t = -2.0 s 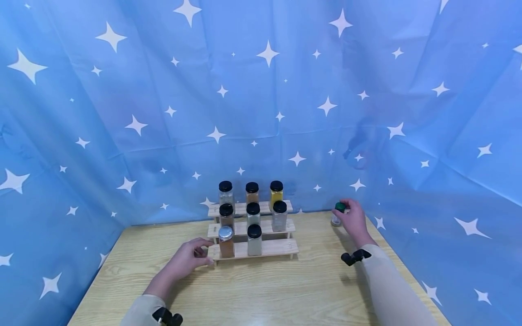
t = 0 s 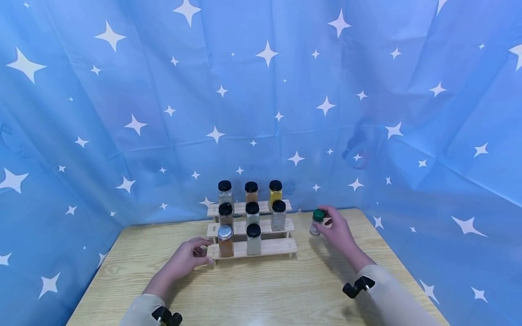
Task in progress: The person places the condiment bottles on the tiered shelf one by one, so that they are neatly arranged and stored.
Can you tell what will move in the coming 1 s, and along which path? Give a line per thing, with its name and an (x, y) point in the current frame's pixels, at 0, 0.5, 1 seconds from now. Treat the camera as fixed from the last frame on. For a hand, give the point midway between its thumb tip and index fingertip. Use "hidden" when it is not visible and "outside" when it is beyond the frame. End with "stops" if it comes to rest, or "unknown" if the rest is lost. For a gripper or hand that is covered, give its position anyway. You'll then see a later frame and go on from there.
glass spice bottle with green cap: (317, 222) (300, 231) (285, 237)
right hand: (322, 216) (304, 226) (289, 232)

